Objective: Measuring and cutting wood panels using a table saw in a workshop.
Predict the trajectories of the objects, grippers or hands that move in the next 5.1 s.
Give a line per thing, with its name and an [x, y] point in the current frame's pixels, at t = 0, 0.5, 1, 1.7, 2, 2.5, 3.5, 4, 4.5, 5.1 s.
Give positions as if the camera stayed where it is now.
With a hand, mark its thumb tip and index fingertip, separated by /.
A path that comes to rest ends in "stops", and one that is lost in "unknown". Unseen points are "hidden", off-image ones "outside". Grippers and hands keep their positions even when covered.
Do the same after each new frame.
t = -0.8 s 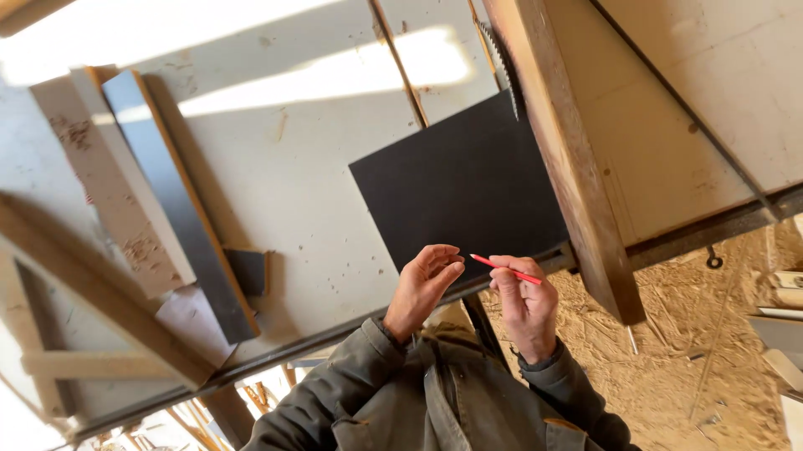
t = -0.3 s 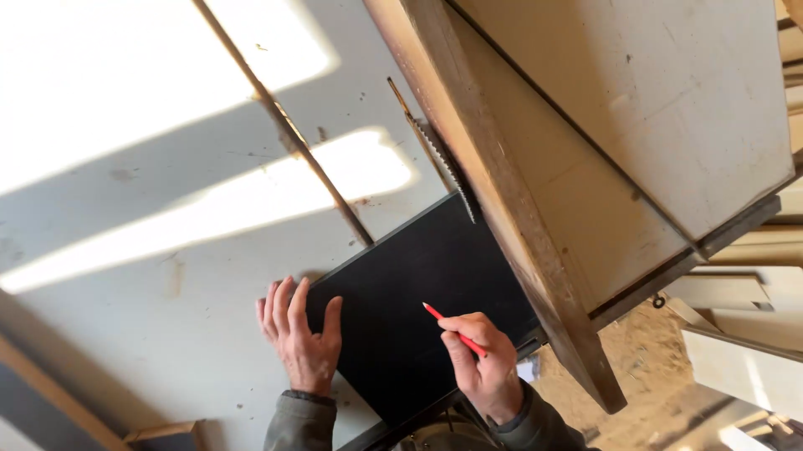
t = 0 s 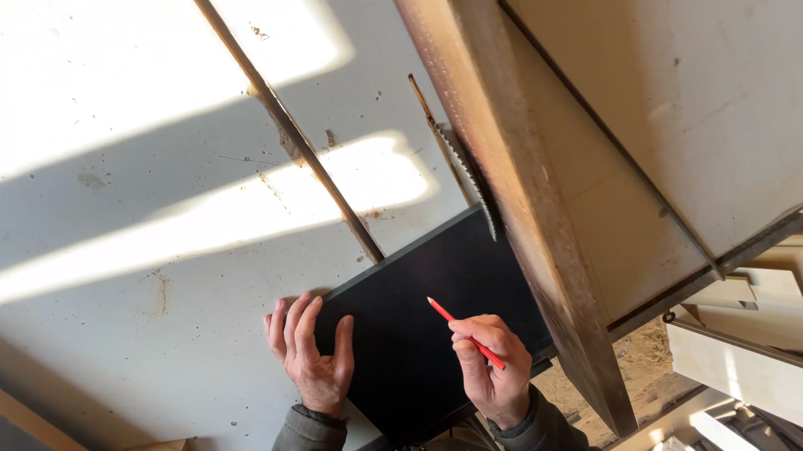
black wood panel: [429, 323] [416, 315] [405, 310] [409, 307] [404, 305] [400, 304] [446, 313] [435, 366] [450, 396] [433, 373]
red pencil: [465, 333] [487, 248] [437, 244] [459, 222] [449, 220] [437, 226] [240, 285] stops
left hand: [346, 318]/[316, 300] [354, 312]/[320, 292] [357, 309]/[322, 287] [361, 308]/[326, 286] [360, 307]/[326, 285] [359, 304]/[325, 281] [350, 300]/[325, 280] [354, 310]/[340, 286] [361, 328]/[346, 307] [364, 369]/[310, 359]
right hand: [457, 337]/[458, 322] [475, 242]/[484, 235] [417, 235]/[430, 233] [432, 210]/[444, 209] [423, 209]/[435, 208] [424, 205]/[435, 207] [282, 332]/[269, 310] [344, 318]/[351, 283] [352, 329]/[355, 300] [531, 359]/[555, 347]

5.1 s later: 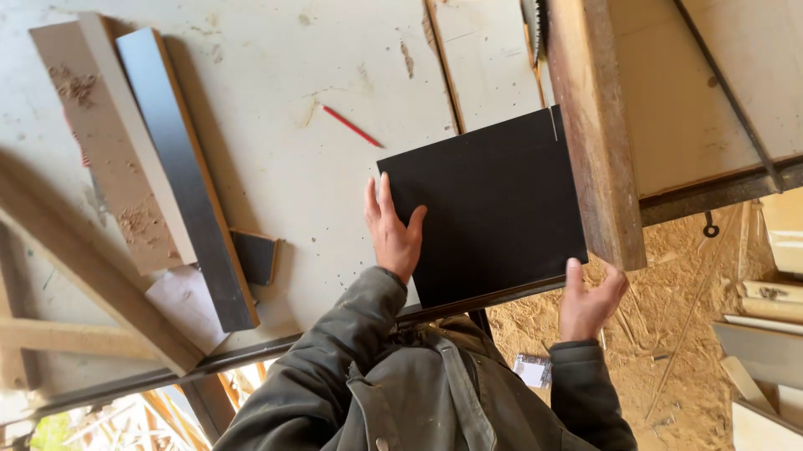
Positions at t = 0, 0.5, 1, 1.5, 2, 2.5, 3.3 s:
black wood panel: [483, 207] [504, 223] [441, 230] [228, 64] stops
left hand: [424, 213]/[388, 180] [414, 249]/[404, 240] [370, 266]/[383, 255] [210, 115]/[226, 110] [213, 126]/[211, 113] [375, 305]/[379, 290] [326, 318]/[330, 306]
right hand: [574, 261]/[599, 257] [581, 271]/[588, 259] [561, 247]/[564, 235] [311, 154]/[303, 131] [398, 274]/[387, 265] [497, 272]/[504, 268] [515, 215]/[533, 220]

